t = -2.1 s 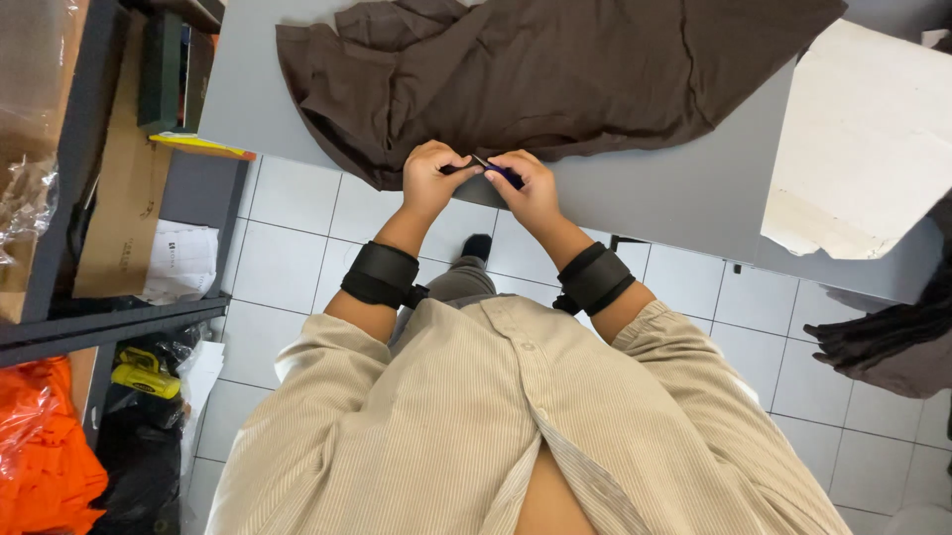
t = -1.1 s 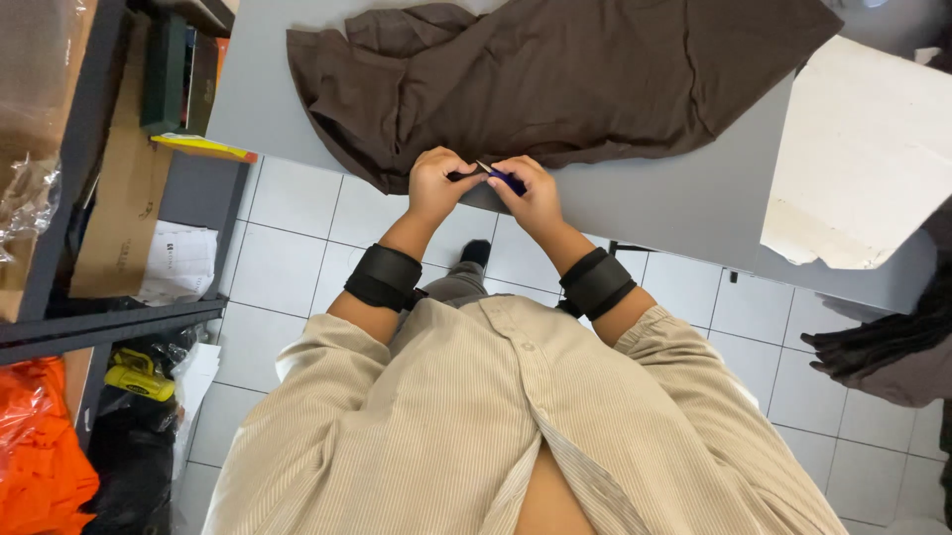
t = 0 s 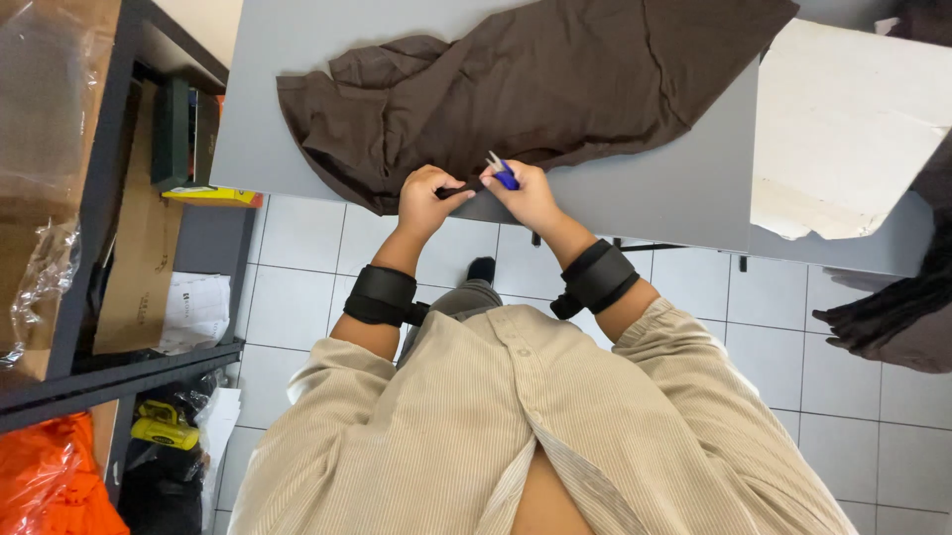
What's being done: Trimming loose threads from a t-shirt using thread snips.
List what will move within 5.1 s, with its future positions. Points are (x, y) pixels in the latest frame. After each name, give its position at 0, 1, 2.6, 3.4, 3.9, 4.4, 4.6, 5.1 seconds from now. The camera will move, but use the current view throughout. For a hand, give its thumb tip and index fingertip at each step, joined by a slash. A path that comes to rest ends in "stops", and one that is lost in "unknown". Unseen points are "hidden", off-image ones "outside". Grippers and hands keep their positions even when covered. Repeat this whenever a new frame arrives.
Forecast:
dark brown t-shirt: (528, 92) (491, 94) (518, 90) (489, 49) (478, 34) (453, 16) (456, 28) (419, 36)
blue thread snips: (503, 174) outside (832, 8) outside outside (584, 142) (598, 137) (586, 124)
left hand: (471, 196)/(458, 186) (410, 185)/(399, 176) (267, 47)/(263, 35) unknown
right hand: (486, 180)/(488, 178) outside (797, 6)/(812, 2) unknown

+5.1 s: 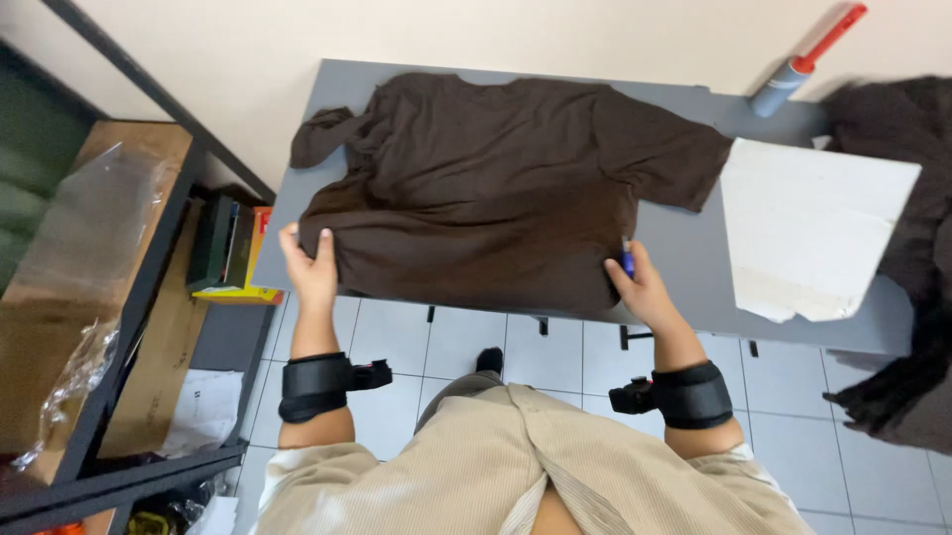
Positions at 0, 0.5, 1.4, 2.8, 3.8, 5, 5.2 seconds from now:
dark brown t-shirt: (483, 190) (477, 204) (506, 194) (499, 183) (515, 183) (532, 202) (540, 204)
blue thread snips: (628, 259) (610, 308) (697, 208) (680, 258) (712, 267) (718, 316) (720, 303)
left hand: (325, 231)/(306, 225) (313, 286)/(313, 281) (348, 217)/(321, 202) (365, 254)/(359, 220) (356, 231)/(358, 219) (385, 278)/(380, 276) (363, 254)/(364, 258)
right hand: (609, 264)/(613, 250) (593, 318)/(609, 325) (685, 208)/(691, 194) (673, 246)/(672, 232) (685, 263)/(700, 259) (698, 293)/(699, 304) (681, 310)/(697, 296)

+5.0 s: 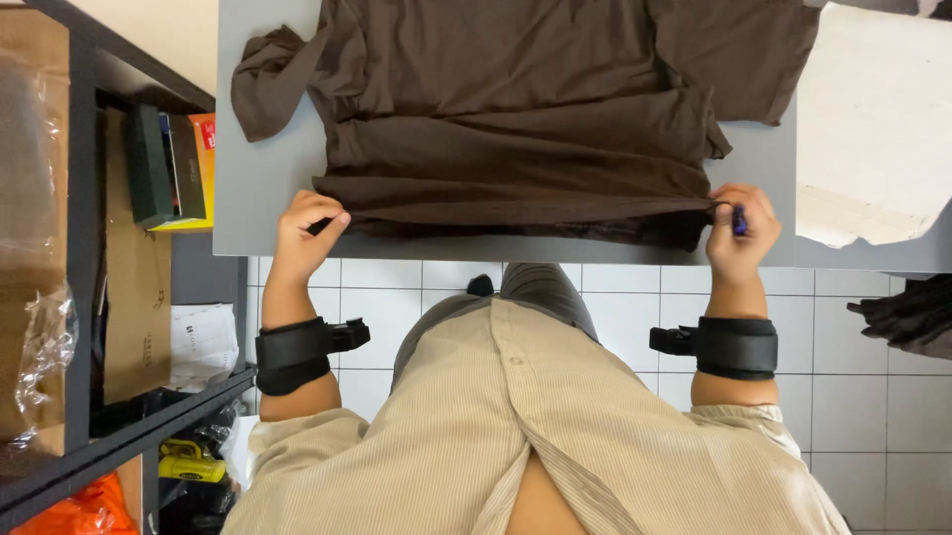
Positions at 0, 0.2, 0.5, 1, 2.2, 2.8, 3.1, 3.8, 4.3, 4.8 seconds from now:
dark brown t-shirt: (513, 104) (524, 105) (517, 107) (509, 110) (539, 102) (515, 102) (510, 104) (495, 100) (506, 85) (536, 87)
blue thread snips: (739, 221) (742, 206) (749, 188) (740, 205) (772, 198) (774, 182) (751, 184) (673, 180) (677, 172) (664, 160)
left hand: (350, 220)/(344, 219) (320, 194)/(322, 198) (319, 186)/(322, 185) (314, 196)/(302, 172) (312, 176)/(299, 168) (299, 179)/(278, 169) (296, 178)/(273, 163) (300, 169)/(288, 139) (370, 170)/(363, 145) (639, 218)/(634, 170)
right hand: (716, 196)/(717, 209) (697, 219)/(715, 200) (717, 199)/(725, 191) (716, 221)/(716, 206) (749, 188)/(749, 190) (736, 185)/(766, 149) (710, 187)/(741, 160) (636, 190)/(645, 154) (649, 180)/(653, 130) (638, 172)/(631, 125)

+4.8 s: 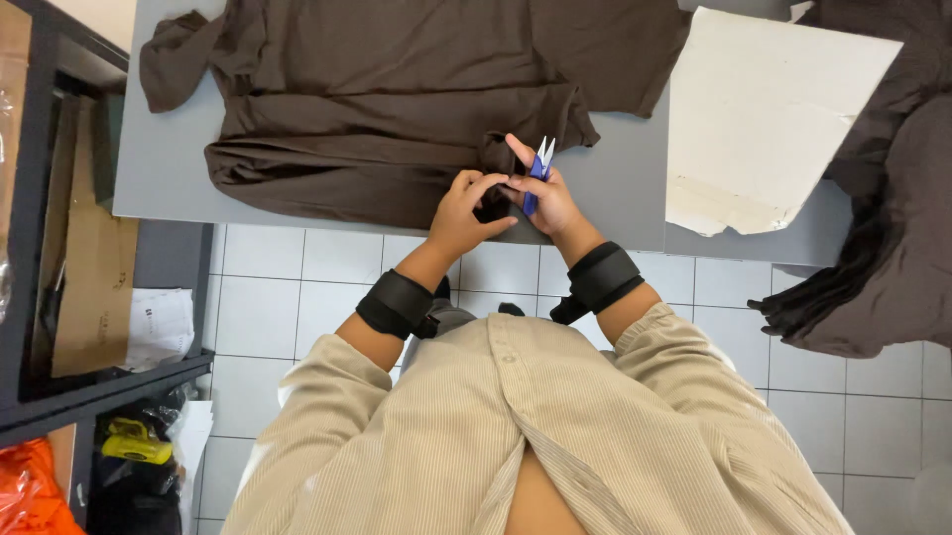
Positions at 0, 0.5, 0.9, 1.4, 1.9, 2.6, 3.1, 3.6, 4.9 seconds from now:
dark brown t-shirt: (409, 92) (400, 110) (389, 102) (403, 97) (406, 99) (386, 93) (386, 93) (386, 93) (383, 21)
blue thread snips: (538, 171) (532, 175) (531, 174) (535, 176) (527, 172) (487, 215) (471, 204) (551, 138) outside
left hand: (512, 223)/(503, 177) (481, 208)/(477, 175) (471, 202)/(475, 180) (446, 208)/(457, 201) (436, 210)/(433, 199) (467, 222)/(479, 197) (454, 215)/(452, 167) (409, 187)/(408, 126) (443, 170)/(427, 147)
right hand: (514, 181)/(510, 137) (507, 183)/(501, 155) (500, 181)/(498, 160) (507, 179)/(505, 159) (502, 177)/(498, 153) (458, 223)/(463, 212) (448, 208)/(454, 203) (525, 144)/(527, 146) outside

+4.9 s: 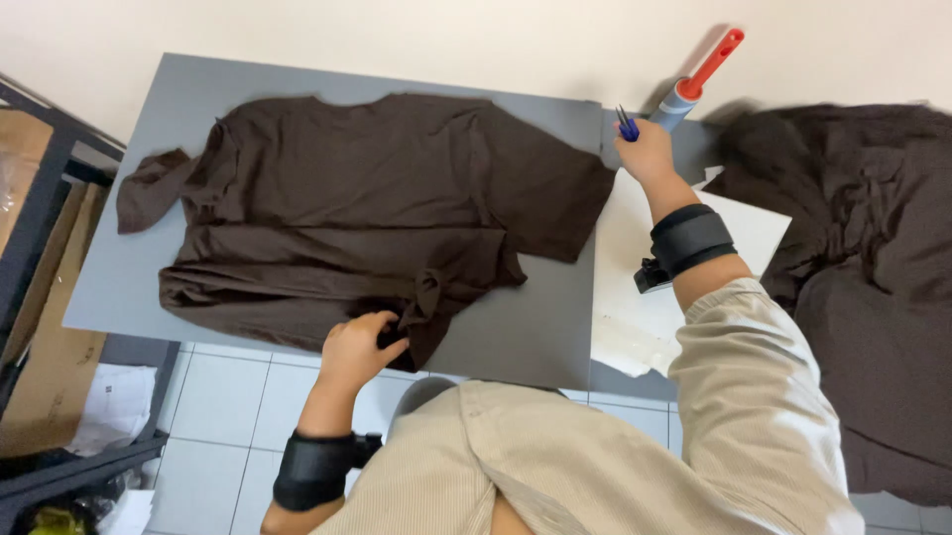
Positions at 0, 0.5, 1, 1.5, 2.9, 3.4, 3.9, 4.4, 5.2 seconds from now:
dark brown t-shirt: (357, 215) (362, 249) (360, 257) (369, 251) (383, 242) (383, 233) (376, 216) (382, 215) (380, 237)
blue thread snips: (626, 126) (562, 284) (463, 351) (433, 328) (455, 352) (529, 322) (677, 179) (655, 128) (670, 134)
left hand: (404, 341)/(392, 317) (412, 358)/(414, 351) (414, 366)/(414, 348) (424, 339)/(422, 332) (419, 314)/(415, 331) (418, 313)/(420, 326) (403, 307)/(411, 314) (387, 306)/(394, 302) (379, 320)/(385, 314)
right hand: (619, 136)/(619, 125) (553, 291)/(554, 274) (455, 354)/(450, 339) (425, 332)/(415, 297) (437, 340)/(440, 334) (510, 311)/(511, 313) (661, 186)/(667, 183) (649, 142)/(649, 140) (671, 138)/(669, 131)

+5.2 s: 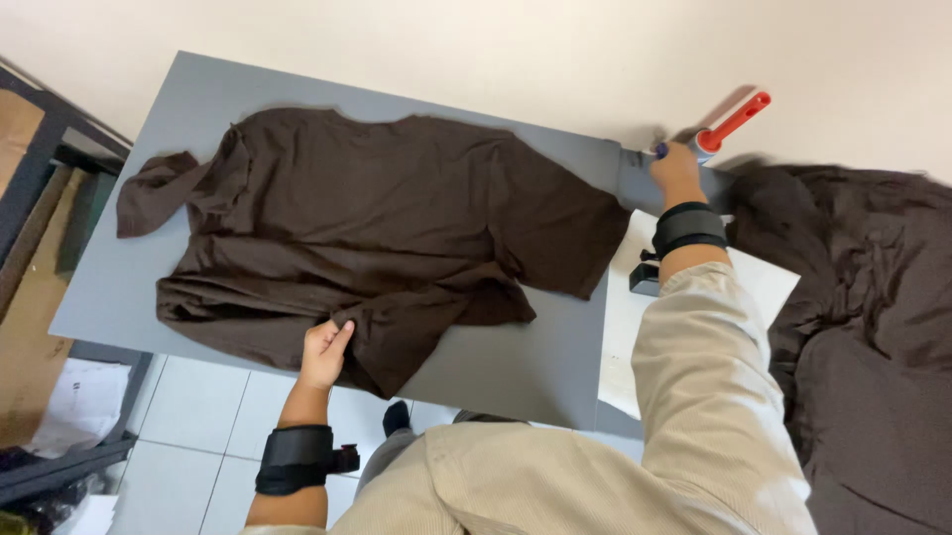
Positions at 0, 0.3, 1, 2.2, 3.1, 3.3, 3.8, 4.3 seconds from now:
dark brown t-shirt: (357, 238) (361, 210) (362, 231) (336, 236) (353, 222) stops
blue thread snips: (657, 152) (685, 127) (405, 340) (398, 321) (408, 330) (409, 329) (407, 324) (412, 319)
left hand: (351, 323)/(358, 318) (354, 301)/(367, 294) (405, 318)/(410, 311) (391, 321)/(391, 315) (398, 304)/(403, 298) stops
right hand: (659, 155)/(657, 148) (673, 133)/(671, 131) (386, 343)/(395, 314) (384, 321)/(393, 313) (399, 339)/(408, 322) (400, 338)/(408, 321) (397, 332)/(407, 318) (401, 325)/(412, 313)

